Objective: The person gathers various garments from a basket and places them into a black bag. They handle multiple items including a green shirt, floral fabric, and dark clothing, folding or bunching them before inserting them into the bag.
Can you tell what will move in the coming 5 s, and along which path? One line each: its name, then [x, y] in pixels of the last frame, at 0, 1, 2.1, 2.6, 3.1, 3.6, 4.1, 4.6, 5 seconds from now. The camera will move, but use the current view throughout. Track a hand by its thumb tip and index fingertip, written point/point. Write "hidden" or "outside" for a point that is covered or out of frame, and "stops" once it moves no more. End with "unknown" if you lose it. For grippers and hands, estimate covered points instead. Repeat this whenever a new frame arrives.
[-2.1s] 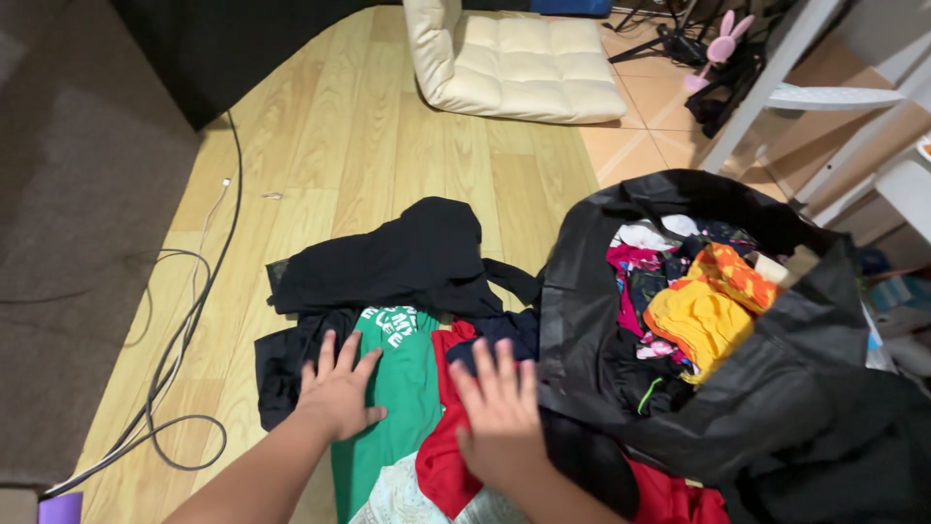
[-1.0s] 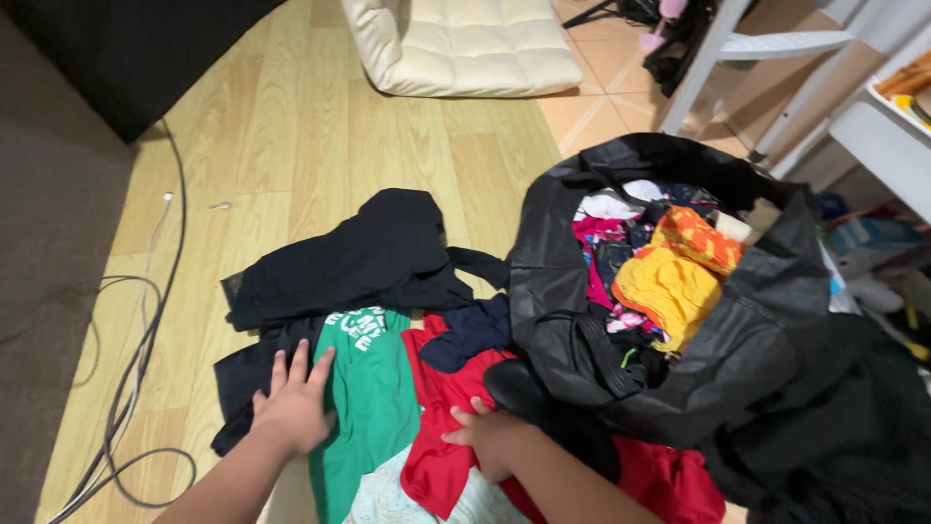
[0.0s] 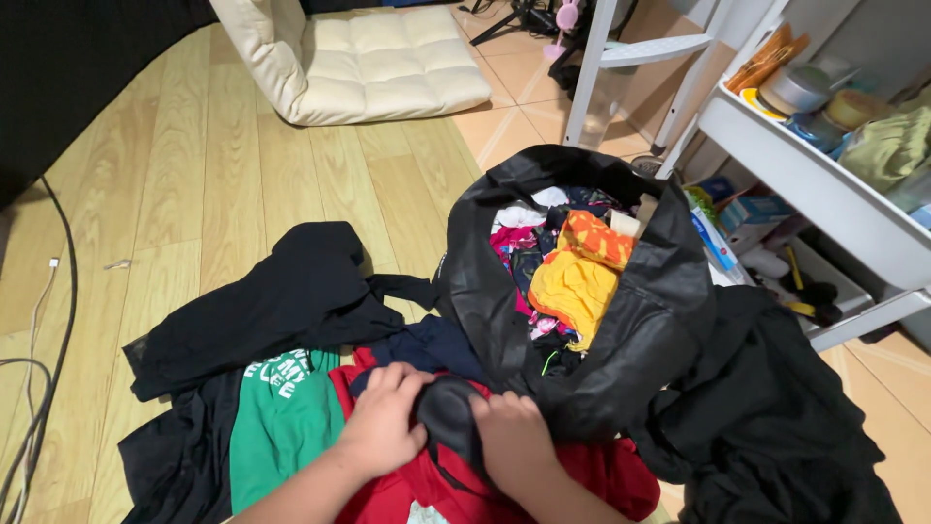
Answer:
small black padded garment: [451, 418] [434, 325] outside outside outside outside outside hidden hidden
left hand: [416, 428]/[428, 378] [394, 274]/[400, 255] outside outside outside outside outside [418, 451]/[419, 377] [471, 493]/[477, 387]
right hand: [480, 435]/[470, 399] [483, 321]/[469, 285] [245, 372]/[240, 339] outside outside outside [106, 430]/[107, 344] [461, 406]/[445, 347] [521, 393]/[484, 364]

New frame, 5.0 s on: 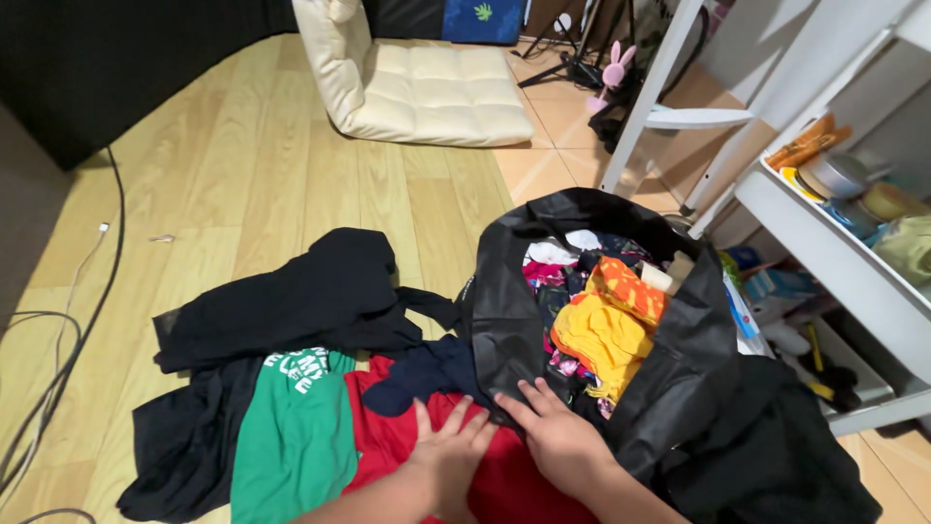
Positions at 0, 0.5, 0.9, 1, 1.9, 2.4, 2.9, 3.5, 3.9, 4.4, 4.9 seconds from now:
red garment: [487, 469] [466, 474] [456, 443] [423, 406] [289, 321] [81, 135] [125, 220] stops
black pants: [288, 306] [288, 306] [288, 306] [288, 306] [288, 306] [288, 306] [288, 306] [316, 304] [379, 231] [438, 312] [398, 371]
left hand: outside/[489, 421] [469, 457]/[488, 430] [437, 385]/[434, 353] [404, 346]/[399, 313] [257, 229]/[243, 196] [14, 99]/outside [353, 378]/[313, 305] [313, 314]/[313, 288] [342, 209]/[357, 192] [383, 259]/[402, 236] [364, 327]/[381, 270]
right hand: [533, 435]/[500, 399] [516, 454]/[497, 410] [476, 477]/[512, 363] [439, 491]/[487, 345] [292, 317]/[304, 212] [339, 340]/[352, 274] [408, 396]/[406, 337] [438, 415]/[434, 355] [433, 328]/[482, 245] [523, 275]/[572, 194] [480, 328]/[459, 283]

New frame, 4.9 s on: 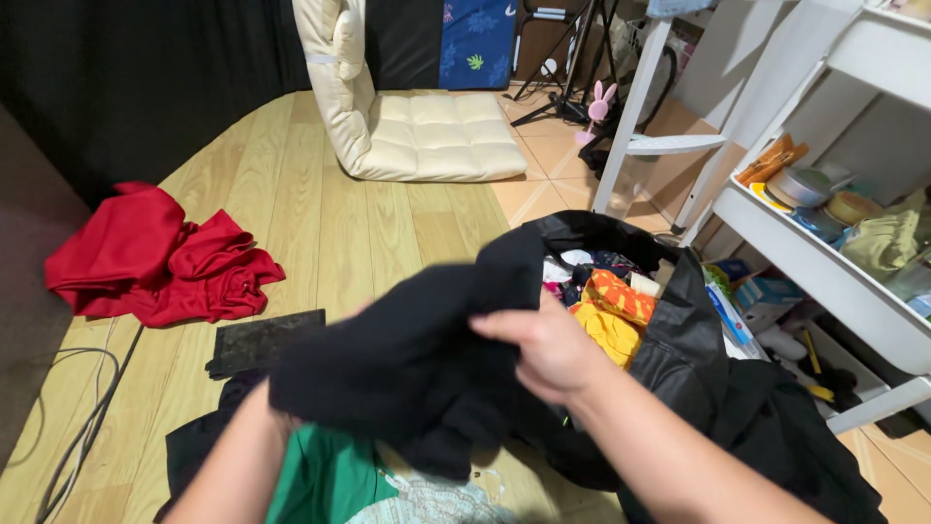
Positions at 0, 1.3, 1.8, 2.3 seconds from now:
black pants: [407, 364] [398, 443] [388, 422] [411, 413]
left hand: [376, 341]/[390, 291] [373, 395]/[304, 375] [365, 376]/[369, 362] [402, 320]/[324, 238]
right hand: [477, 329]/[457, 292] [444, 453]/[449, 428] [444, 447]/[462, 407] [449, 375]/[443, 348]

